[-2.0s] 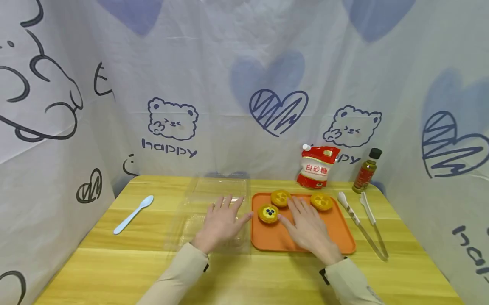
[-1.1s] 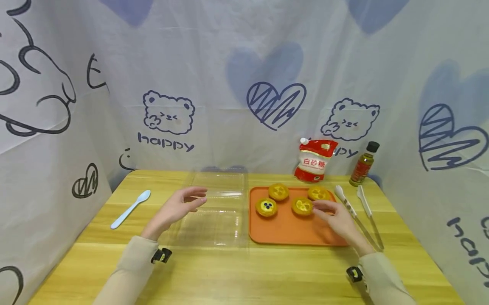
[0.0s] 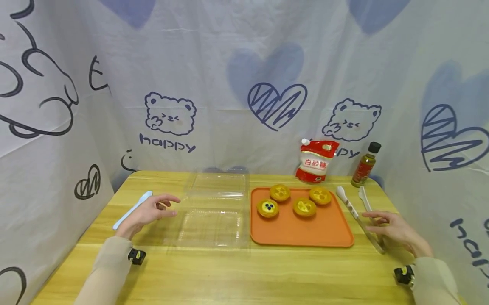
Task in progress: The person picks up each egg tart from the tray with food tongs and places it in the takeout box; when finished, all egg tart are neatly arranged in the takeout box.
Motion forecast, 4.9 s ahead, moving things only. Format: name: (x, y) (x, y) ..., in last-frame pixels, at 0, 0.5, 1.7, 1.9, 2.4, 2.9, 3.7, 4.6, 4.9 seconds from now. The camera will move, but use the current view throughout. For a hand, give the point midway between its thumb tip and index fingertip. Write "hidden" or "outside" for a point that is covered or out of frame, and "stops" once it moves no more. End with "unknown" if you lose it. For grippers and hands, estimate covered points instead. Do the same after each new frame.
white-tipped food tongs: (362, 215) (363, 216) (356, 205) (355, 203) (351, 205) (347, 206) (345, 209) (335, 199) (324, 201)
egg tart with orange fruit pieces: (320, 197) (320, 197) (320, 197) (320, 197) (320, 197) (320, 197) (319, 197) (311, 183) (299, 186)
right hand: (355, 218) (355, 223) (351, 210) (350, 206) (347, 207) (345, 210) (345, 210) (338, 202) (327, 203)

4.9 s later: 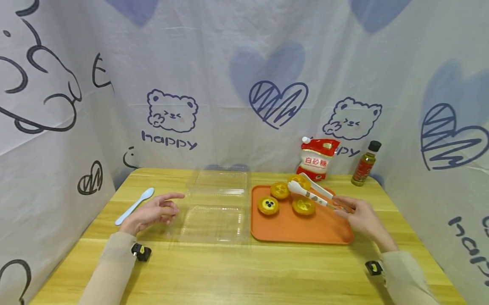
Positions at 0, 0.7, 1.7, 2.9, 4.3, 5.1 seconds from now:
white-tipped food tongs: (324, 198) (296, 201) (270, 203) (240, 211) (224, 210) (221, 209)
egg tart with orange fruit pieces: (300, 184) (270, 187) (246, 192) (213, 202) (199, 207) (197, 210)
right hand: (327, 201) (301, 203) (277, 205) (248, 210) (233, 208) (231, 208)

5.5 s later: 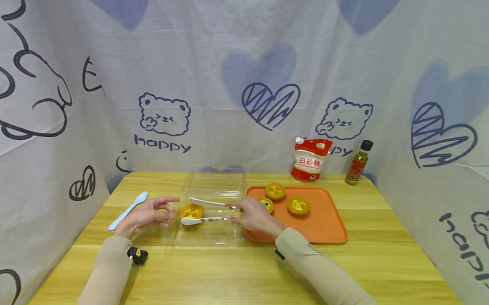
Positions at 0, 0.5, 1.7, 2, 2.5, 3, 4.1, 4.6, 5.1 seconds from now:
white-tipped food tongs: (217, 211) (217, 210) (234, 203) (247, 205) (270, 205) (293, 206) (322, 208) (326, 211) (325, 213)
right hand: (227, 210) (227, 209) (244, 204) (256, 206) (277, 208) (297, 207) (325, 208) (329, 211) (329, 213)

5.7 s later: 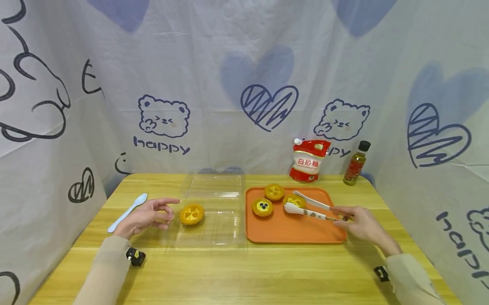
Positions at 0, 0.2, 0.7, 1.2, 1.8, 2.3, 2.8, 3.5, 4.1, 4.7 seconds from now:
white-tipped food tongs: (322, 211) (318, 210) (307, 206) (292, 208) (274, 210) (259, 212) (245, 218) (238, 222) (231, 224) (229, 224)
egg tart with yellow fruit pieces: (295, 203) (292, 200) (280, 196) (266, 198) (246, 199) (230, 204) (217, 214) (211, 221) (205, 227) (205, 229)
right hand: (326, 212) (323, 211) (312, 208) (299, 210) (281, 211) (267, 213) (255, 219) (249, 220) (242, 220) (240, 220)

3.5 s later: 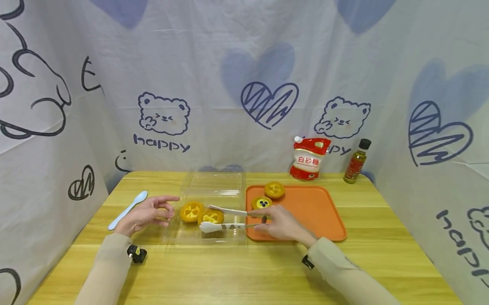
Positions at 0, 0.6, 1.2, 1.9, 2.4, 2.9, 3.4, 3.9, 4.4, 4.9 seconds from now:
white-tipped food tongs: (238, 219) (231, 222) (228, 222) (235, 221) (230, 222) (229, 222) (228, 222) (233, 221) (232, 223) (241, 215)
egg tart with yellow fruit pieces: (211, 219) (205, 225) (204, 227) (204, 228) (200, 228) (197, 228) stops

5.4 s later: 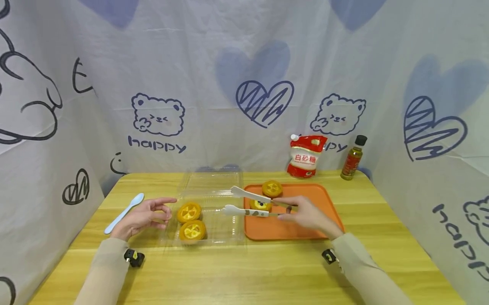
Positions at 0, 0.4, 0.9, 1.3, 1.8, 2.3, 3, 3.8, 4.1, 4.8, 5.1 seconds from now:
white-tipped food tongs: (262, 207) (277, 205) (286, 203) (287, 205) (286, 206) (284, 208) (280, 199) (266, 201) (259, 203) (249, 205) (245, 206)
egg tart with blueberries: (261, 204) (261, 204) (261, 204) (261, 204) (261, 204) (258, 205) (252, 191) (237, 192) (230, 195) (220, 200) (217, 204)
right hand: (271, 206) (285, 205) (292, 204) (293, 205) (292, 206) (289, 207) (287, 201) (274, 202) (267, 203) (257, 204) (254, 206)

